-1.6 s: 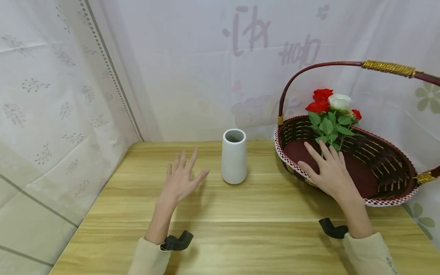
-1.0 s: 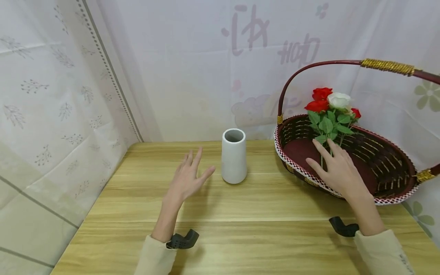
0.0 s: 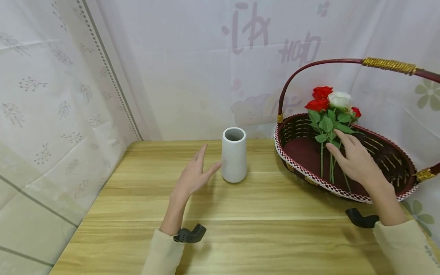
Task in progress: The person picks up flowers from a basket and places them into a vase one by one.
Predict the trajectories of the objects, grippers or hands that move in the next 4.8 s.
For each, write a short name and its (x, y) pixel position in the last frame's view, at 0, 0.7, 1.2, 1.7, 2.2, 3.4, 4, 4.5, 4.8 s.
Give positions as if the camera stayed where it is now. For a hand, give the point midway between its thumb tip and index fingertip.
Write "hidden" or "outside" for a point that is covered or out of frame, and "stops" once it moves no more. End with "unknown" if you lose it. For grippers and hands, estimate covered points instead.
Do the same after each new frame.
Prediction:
left hand: (207, 153) (217, 155) (221, 156) (225, 153) (229, 154) stops
right hand: (328, 137) (336, 129) (337, 127) (335, 128) (333, 131) (327, 135) (327, 136) (328, 132) (329, 128)

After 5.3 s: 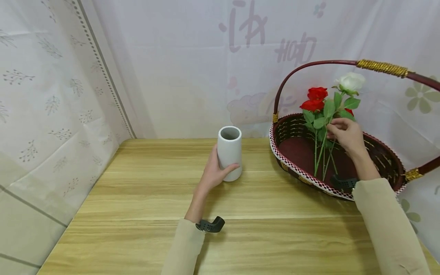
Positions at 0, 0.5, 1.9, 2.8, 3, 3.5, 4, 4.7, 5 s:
white rose: (335, 112) (339, 107) (324, 107) (306, 112) (301, 110) (289, 103) (283, 89) (276, 68) (267, 64)
right hand: (325, 124) (330, 114) (315, 115) (295, 124) (290, 124) (281, 113) (274, 100) (265, 78) (257, 72)

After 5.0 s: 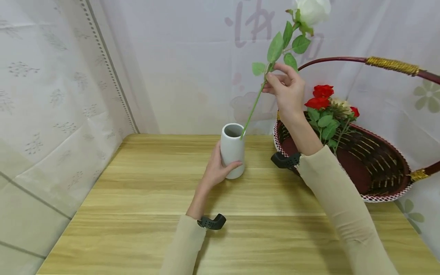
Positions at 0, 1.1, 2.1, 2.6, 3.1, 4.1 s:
white rose: (275, 60) (256, 68) (232, 87) (230, 95) (224, 101) (221, 110)
right hand: (264, 69) (246, 80) (228, 99) (226, 107) (222, 113) (219, 123)

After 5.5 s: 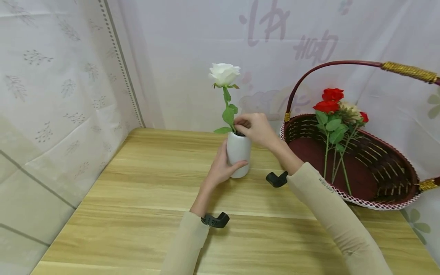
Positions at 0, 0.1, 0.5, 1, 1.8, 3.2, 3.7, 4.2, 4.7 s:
right hand: (228, 125) (229, 125) (229, 125) (232, 124) (240, 123) (264, 135) (277, 132) (292, 128) (303, 119)

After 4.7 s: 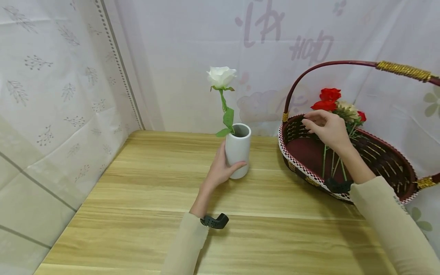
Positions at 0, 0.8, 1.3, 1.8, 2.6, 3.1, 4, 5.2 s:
right hand: (300, 119) (329, 106) (342, 106) (350, 110) (357, 123) (355, 131) (345, 141) (342, 143)

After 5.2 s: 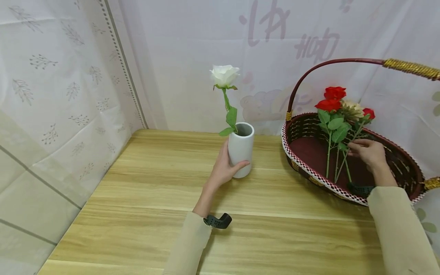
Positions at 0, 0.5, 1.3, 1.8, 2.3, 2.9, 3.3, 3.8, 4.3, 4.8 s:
small red rose with thin stem: (357, 132) (361, 133) (367, 130) (368, 128) (364, 125) (360, 117) (352, 112) (341, 113) (330, 117) (319, 118)
right hand: (347, 142) (350, 140) (361, 133) (362, 129) (360, 125) (354, 117) (347, 112) (336, 113) (325, 117) (312, 120)

